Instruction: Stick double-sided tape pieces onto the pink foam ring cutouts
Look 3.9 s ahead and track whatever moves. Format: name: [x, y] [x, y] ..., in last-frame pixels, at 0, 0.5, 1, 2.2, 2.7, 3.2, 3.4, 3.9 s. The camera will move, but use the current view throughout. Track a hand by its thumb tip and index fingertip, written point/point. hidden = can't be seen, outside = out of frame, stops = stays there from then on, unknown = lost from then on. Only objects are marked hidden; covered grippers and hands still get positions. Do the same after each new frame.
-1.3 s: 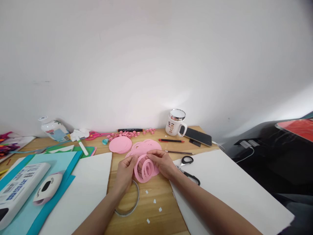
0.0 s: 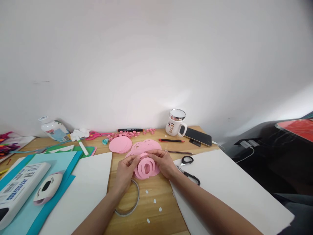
left hand: [142, 157]/[144, 157] [144, 159]/[145, 158] [143, 158]/[145, 157] [143, 158]/[144, 157] [142, 157]/[144, 157] [143, 158]/[144, 161] [143, 158]/[144, 161] [143, 159]/[142, 166]

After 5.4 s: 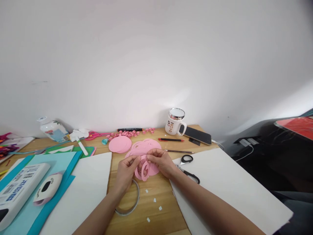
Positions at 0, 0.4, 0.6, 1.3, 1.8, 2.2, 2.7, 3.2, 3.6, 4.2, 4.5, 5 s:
pink spiral cutout: [144, 168] [144, 165] [144, 165] [144, 165] [143, 162] [144, 163] [144, 162] [144, 161] [144, 162] [144, 161] stops
left hand: [144, 159]/[143, 166] [143, 158]/[142, 163] [142, 158]/[142, 164] [143, 158]/[142, 166] [142, 158]/[143, 162] [143, 158]/[143, 166] [143, 157]/[142, 162] [142, 157]/[142, 164] [143, 158]/[143, 164] [143, 159]/[144, 162] [142, 158]/[143, 158] [143, 158]/[145, 158]

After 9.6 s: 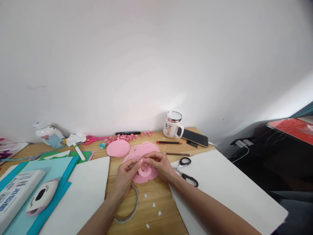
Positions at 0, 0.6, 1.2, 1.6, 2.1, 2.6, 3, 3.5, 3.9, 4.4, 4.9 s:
left hand: [142, 163]/[145, 163] [143, 163]/[146, 164] [144, 164]/[146, 170] [147, 168]/[149, 161] [144, 165]/[145, 159] [144, 163]/[146, 162] [145, 165]/[146, 164] [143, 164]/[146, 163] [143, 164]/[146, 160] [144, 164]/[144, 162] [143, 163]/[146, 165]
right hand: [146, 161]/[145, 159] [146, 167]/[148, 162] [143, 172]/[147, 164] [145, 164]/[147, 161] stops

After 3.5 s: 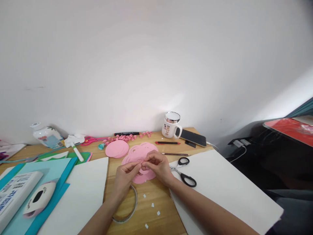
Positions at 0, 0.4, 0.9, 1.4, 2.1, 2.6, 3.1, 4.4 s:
left hand: [142, 165]/[145, 164] [142, 165]/[144, 161] [142, 164]/[143, 162] [142, 164]/[144, 165] [143, 165]/[145, 164] [138, 162]/[139, 160] [139, 161]/[138, 158] [140, 164]/[139, 161]
right hand: [143, 165]/[146, 163] [143, 163]/[143, 161] [144, 162]/[141, 161] [143, 164]/[143, 163] [140, 169]/[145, 165] [138, 172]/[142, 167] [139, 169]/[141, 169] [142, 163]/[141, 163]

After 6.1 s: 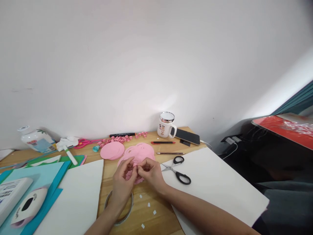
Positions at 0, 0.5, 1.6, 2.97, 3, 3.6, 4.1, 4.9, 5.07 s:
pink spiral cutout: [135, 166] [136, 164] [129, 158] [130, 157] [130, 157] stops
roll of double-sided tape: [119, 205] [119, 205] [119, 206] [123, 196] [123, 197] [122, 197] [121, 198] stops
black-handled scissors: [175, 169] [175, 169] [175, 169] [175, 169] [175, 169] [158, 182] [132, 193] [143, 195] [143, 195]
left hand: [137, 167]/[135, 159] [138, 165]/[136, 161] [130, 160]/[130, 155] stops
right hand: [136, 167]/[140, 170] [135, 165]/[139, 168] [131, 224]/[128, 215] [189, 174]/[173, 166] [188, 175]/[172, 167] [160, 192]/[152, 177] [136, 202]/[127, 190] [147, 210]/[138, 194] [150, 205]/[140, 199]

